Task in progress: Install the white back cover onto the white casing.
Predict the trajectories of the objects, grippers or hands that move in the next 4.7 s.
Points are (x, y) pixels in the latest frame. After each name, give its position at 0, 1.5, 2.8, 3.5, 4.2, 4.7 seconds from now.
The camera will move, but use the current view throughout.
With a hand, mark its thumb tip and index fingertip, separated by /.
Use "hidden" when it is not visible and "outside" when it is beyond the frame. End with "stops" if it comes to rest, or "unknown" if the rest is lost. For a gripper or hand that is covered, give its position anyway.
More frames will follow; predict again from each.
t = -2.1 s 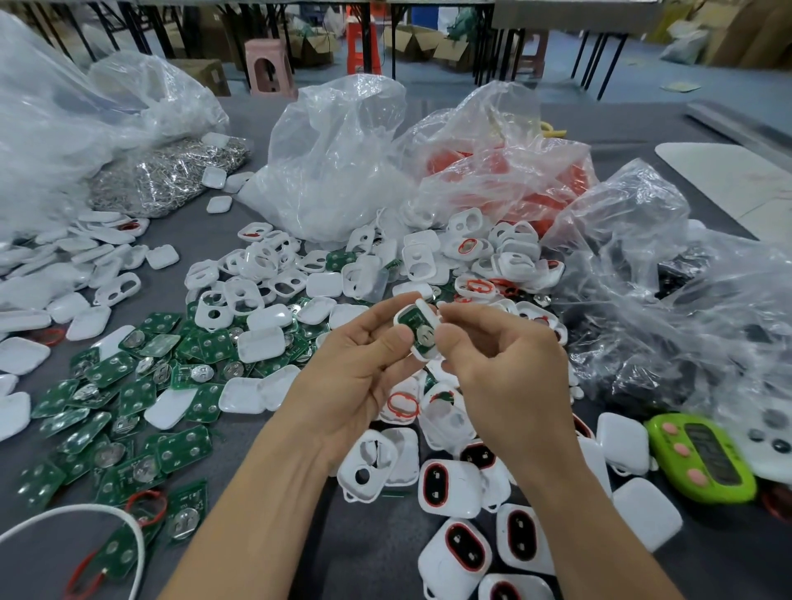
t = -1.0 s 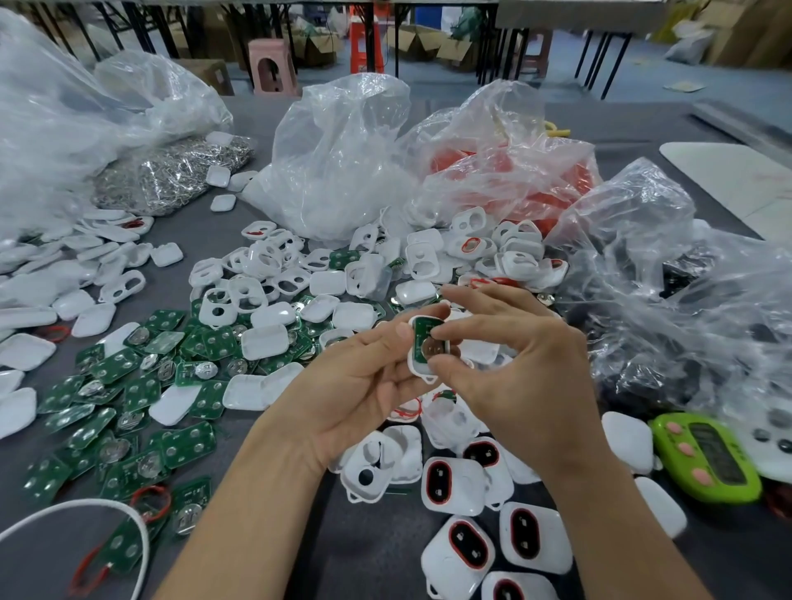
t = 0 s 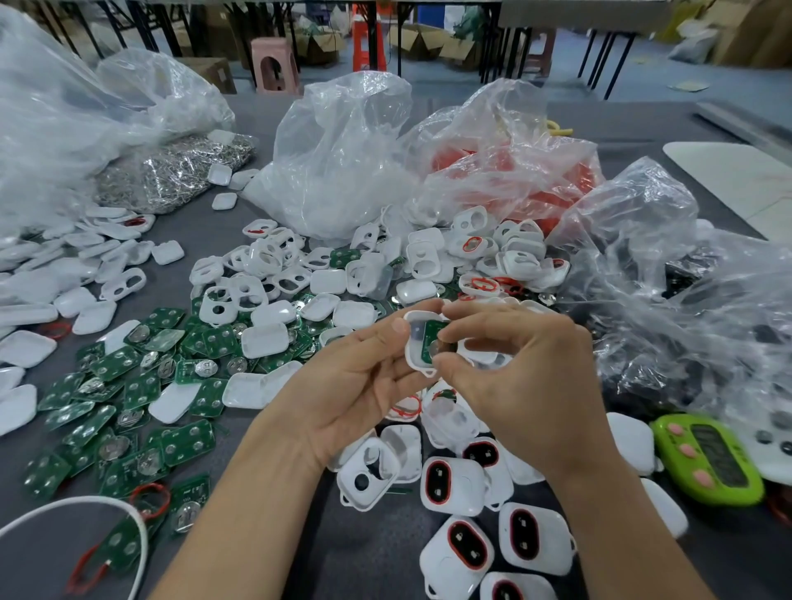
white casing with red-rimmed black button: (424, 343) (429, 346) (410, 332) (400, 323) (410, 328) (414, 332)
green circuit board: (433, 343) (429, 341) (410, 329) (399, 320) (410, 325) (413, 331)
white back cover: hidden hidden hidden (453, 355) (463, 320) (441, 329)
left hand: (407, 322)/(441, 308) (416, 324)/(451, 316) (407, 310)/(427, 295) (384, 310)/(413, 289) (402, 326)/(420, 292) (419, 361)/(419, 301)
right hand: (434, 360)/(435, 338) (443, 351)/(442, 327) (466, 349)/(468, 311) (467, 396)/(456, 358) (461, 362)/(472, 295) (434, 364)/(448, 306)

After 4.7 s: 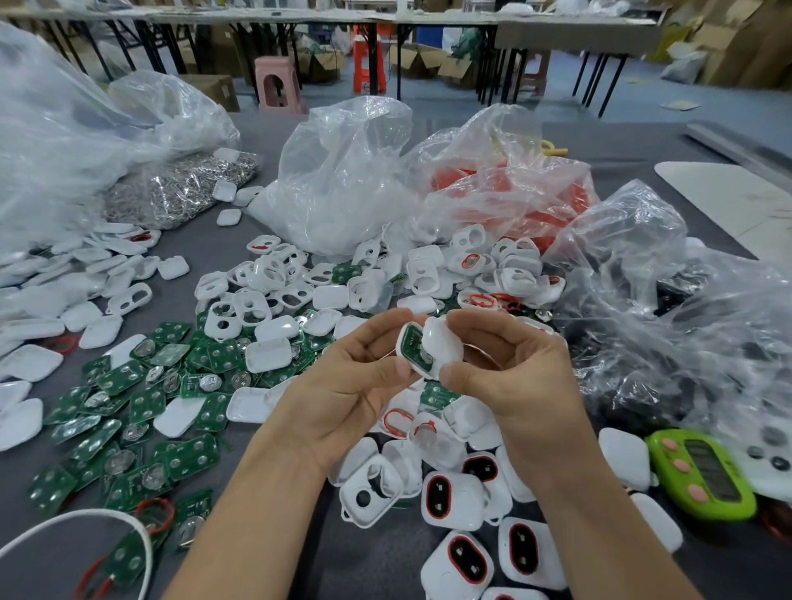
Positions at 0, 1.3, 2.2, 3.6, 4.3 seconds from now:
white casing with red-rimmed black button: (416, 349) (423, 350) (445, 353) (445, 352) (445, 368)
white back cover: (442, 345) (424, 347) (445, 349) (447, 352) hidden
left hand: (421, 377)/(420, 318) (415, 361)/(423, 324) (434, 351)/(438, 319) (454, 373)/(453, 315) (440, 365)/(446, 329)
right hand: (434, 379)/(448, 323) (420, 366)/(428, 321) (449, 355)/(446, 350) (449, 346)/(430, 337) (439, 356)/(427, 362)

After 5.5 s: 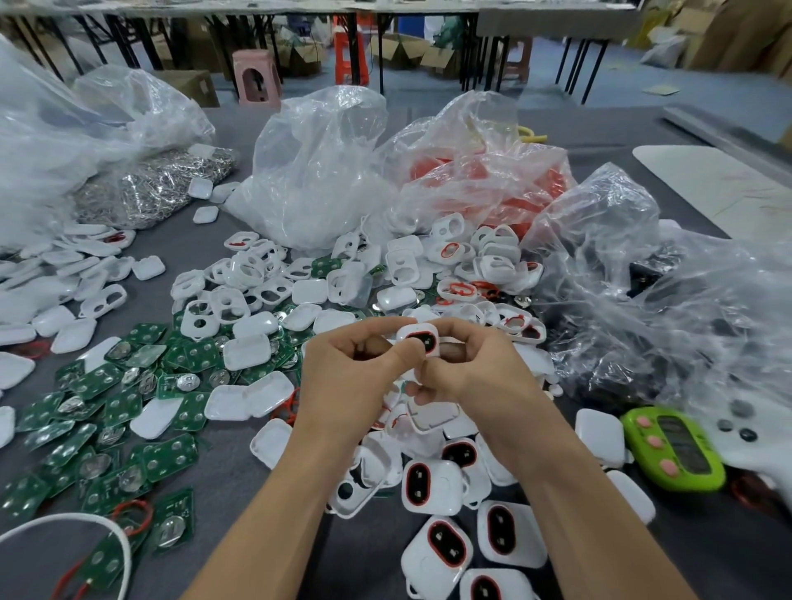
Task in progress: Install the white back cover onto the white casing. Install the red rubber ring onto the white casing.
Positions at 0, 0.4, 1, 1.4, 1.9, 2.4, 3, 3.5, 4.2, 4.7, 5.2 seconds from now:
white casing with red-rimmed black button: (418, 343) (430, 381) (571, 502) (540, 508) hidden hidden hidden (544, 509) stops
left hand: (421, 340)/(413, 323) (431, 345)/(396, 391) (473, 408)/(502, 381) (401, 457)/(435, 439) (373, 387)/(395, 364) (319, 323)/(360, 287) (383, 337)/(379, 281) (396, 365)/(424, 342) (388, 336)/(390, 310) (331, 301)/(291, 263) (360, 312)/(354, 270)
right hand: (414, 367)/(407, 340) (435, 394)/(430, 377) (583, 512)/(587, 492) (558, 452)/(546, 455) (456, 496)/(439, 470) (417, 342)/(407, 331) (429, 329)/(465, 364) (448, 358)/(435, 350) (416, 347)/(411, 319) (429, 281)/(419, 264) (426, 260)/(417, 224)

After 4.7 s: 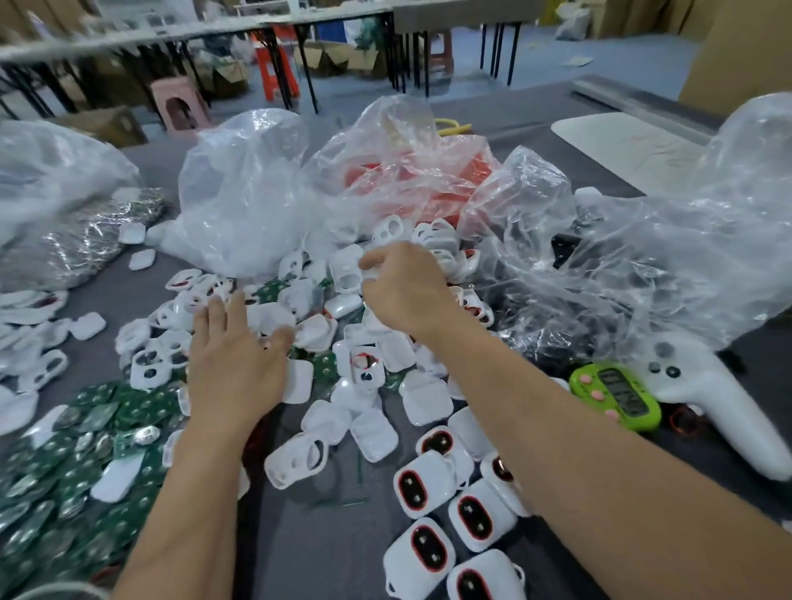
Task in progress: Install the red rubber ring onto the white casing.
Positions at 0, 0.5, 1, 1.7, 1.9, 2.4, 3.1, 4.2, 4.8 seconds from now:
white casing with oval opening: hidden (302, 319) (350, 329) (352, 335) (324, 318) (301, 318) (319, 323) (384, 336) (378, 335)
red rubber ring: hidden hidden hidden hidden hidden hidden (429, 286) (395, 332) (382, 333)
left hand: (283, 324)/(237, 294) (314, 330)/(301, 289) (338, 336)/(341, 316) (382, 339)/(368, 333) (332, 321)/(334, 313) (309, 318)/(310, 315) (324, 323)/(328, 316) (389, 335)/(392, 309) (379, 341)/(373, 309)
right hand: (375, 286)/(363, 272) (369, 267)/(354, 234) (374, 326)/(371, 310) (431, 289)/(412, 284) (444, 298)/(421, 291) (410, 252)/(398, 242) (432, 278)/(431, 276) (396, 324)/(394, 319) (392, 336)/(377, 323)

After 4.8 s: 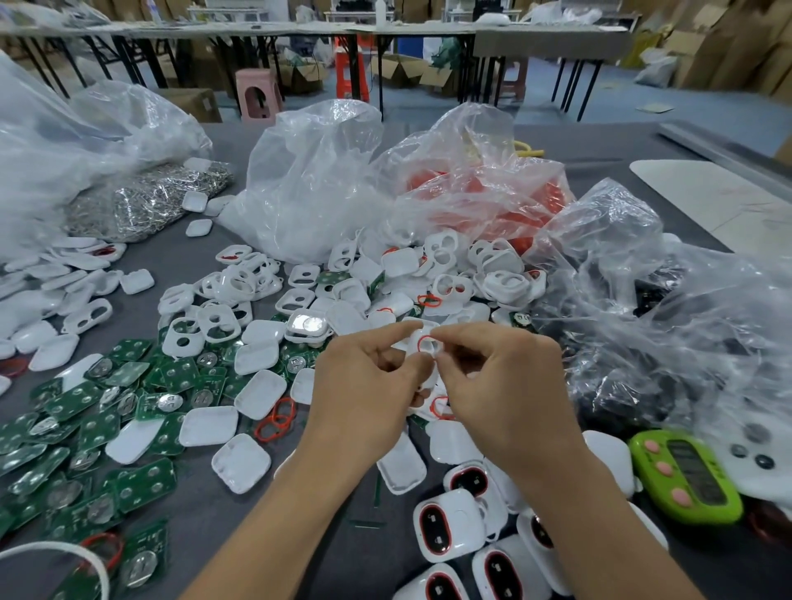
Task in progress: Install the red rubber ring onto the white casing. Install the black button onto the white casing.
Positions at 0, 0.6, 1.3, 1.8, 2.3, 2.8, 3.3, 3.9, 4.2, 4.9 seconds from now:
white casing with oval opening: (422, 348) (412, 384) (419, 365) (421, 352) (434, 354) (388, 324) (424, 354) (407, 350) (412, 355) (411, 360)
red rubber ring: (428, 346) (425, 370) (425, 354) (430, 342) (433, 344) (391, 315) (426, 347) (408, 342) (413, 348) (411, 352)
left hand: (422, 354)/(422, 319) (421, 380)/(446, 358) (425, 365)/(445, 338) (427, 333)/(448, 323) (435, 352)/(432, 308) (389, 328)/(398, 318) (430, 364)/(435, 341) (415, 366)/(417, 338) (420, 370)/(417, 342) (417, 375)/(416, 344)
right hand: (438, 352)/(425, 334) (413, 406)/(434, 368) (419, 359)/(419, 339) (430, 353)/(423, 331) (436, 338)/(433, 336) (530, 346)/(513, 347) (569, 400)/(545, 385) (596, 315)/(559, 311) (658, 267)/(644, 265) (471, 321)/(465, 330)

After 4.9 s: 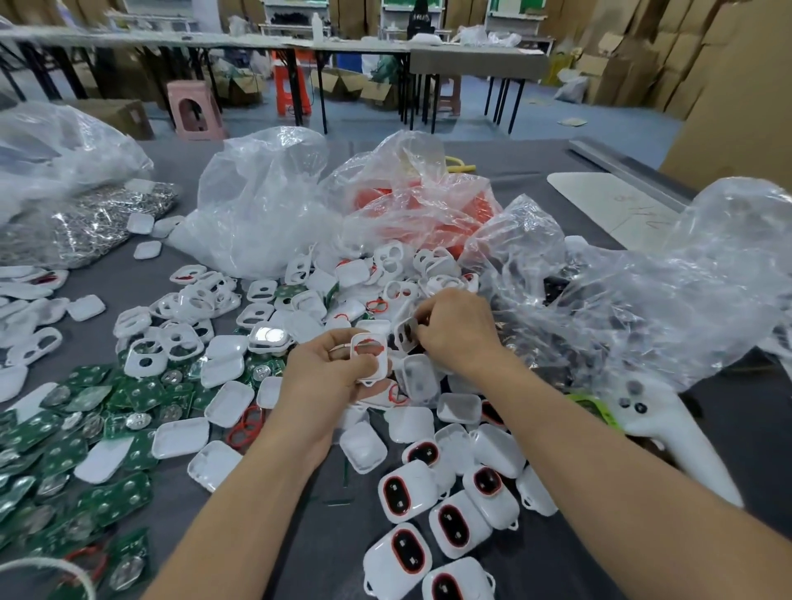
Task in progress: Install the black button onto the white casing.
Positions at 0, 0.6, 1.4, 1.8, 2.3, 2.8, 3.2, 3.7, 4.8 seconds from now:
white casing with oval opening: (369, 358) (371, 360) (366, 360) (369, 362) (371, 363) (371, 364) (368, 353) (386, 359) (371, 357)
red rubber ring: (369, 350) (370, 353) (366, 352) (369, 354) (371, 354) (371, 356) (368, 344) (385, 350) (371, 347)
black oval button: hidden hidden hidden hidden hidden hidden (551, 252) (417, 325) (395, 349)
left hand: (375, 370)/(373, 343) (374, 373)/(374, 346) (370, 371)/(372, 343) (372, 374)/(375, 346) (375, 375)/(376, 345) (375, 376)/(376, 345) (373, 362)/(369, 334) (386, 366)/(392, 342) (379, 344)/(378, 334)
right hand: (420, 319)/(415, 328) (430, 346)/(408, 343) (459, 324)/(423, 307) (427, 323)/(423, 324) (509, 219)/(500, 209) (549, 304)/(547, 310) (555, 254)/(536, 240) (425, 323)/(420, 330) (399, 353)/(389, 331)

